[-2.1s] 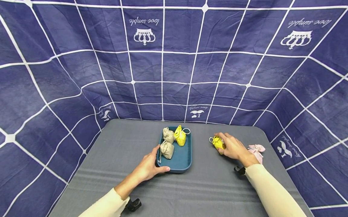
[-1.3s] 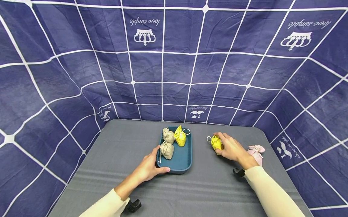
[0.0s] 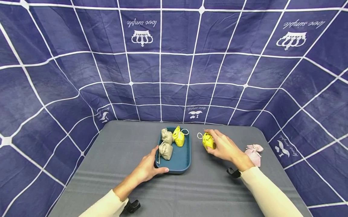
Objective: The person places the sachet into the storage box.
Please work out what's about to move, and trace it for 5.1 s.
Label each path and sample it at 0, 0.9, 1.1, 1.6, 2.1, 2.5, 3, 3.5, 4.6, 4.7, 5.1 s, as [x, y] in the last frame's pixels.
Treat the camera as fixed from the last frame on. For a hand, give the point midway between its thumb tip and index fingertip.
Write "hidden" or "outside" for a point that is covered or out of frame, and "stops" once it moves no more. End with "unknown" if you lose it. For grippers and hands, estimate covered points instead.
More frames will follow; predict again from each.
yellow drawstring sachet: [209, 141] [197, 141] [195, 141] [190, 141] [183, 141] [180, 142] [179, 143] [177, 150] stops
right hand: [205, 140] [193, 140] [190, 140] [185, 140] [179, 140] [176, 141] [174, 142] [173, 144] [186, 144] [188, 143] [198, 143]

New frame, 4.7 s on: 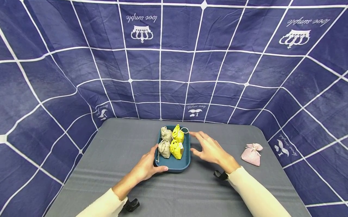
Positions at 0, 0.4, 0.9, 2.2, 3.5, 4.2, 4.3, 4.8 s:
pink drawstring sachet: [251, 154] [251, 154] [251, 154] [250, 153] [242, 152] [232, 151] [231, 150] [222, 149]
right hand: [188, 142] [198, 142] [213, 142] [249, 147] [238, 151] [230, 149] [227, 148] [220, 146]

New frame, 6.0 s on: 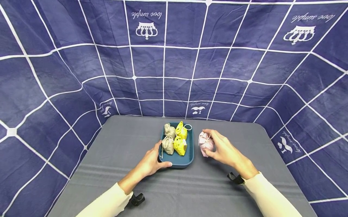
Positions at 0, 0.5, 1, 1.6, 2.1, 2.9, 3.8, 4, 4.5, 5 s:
pink drawstring sachet: [207, 144] [200, 143] [194, 143] [183, 145] [176, 146] [172, 149] [171, 155] stops
right hand: [203, 142] [197, 141] [190, 141] [178, 142] [171, 144] [167, 147] [171, 150] [172, 150] [178, 148] [190, 147]

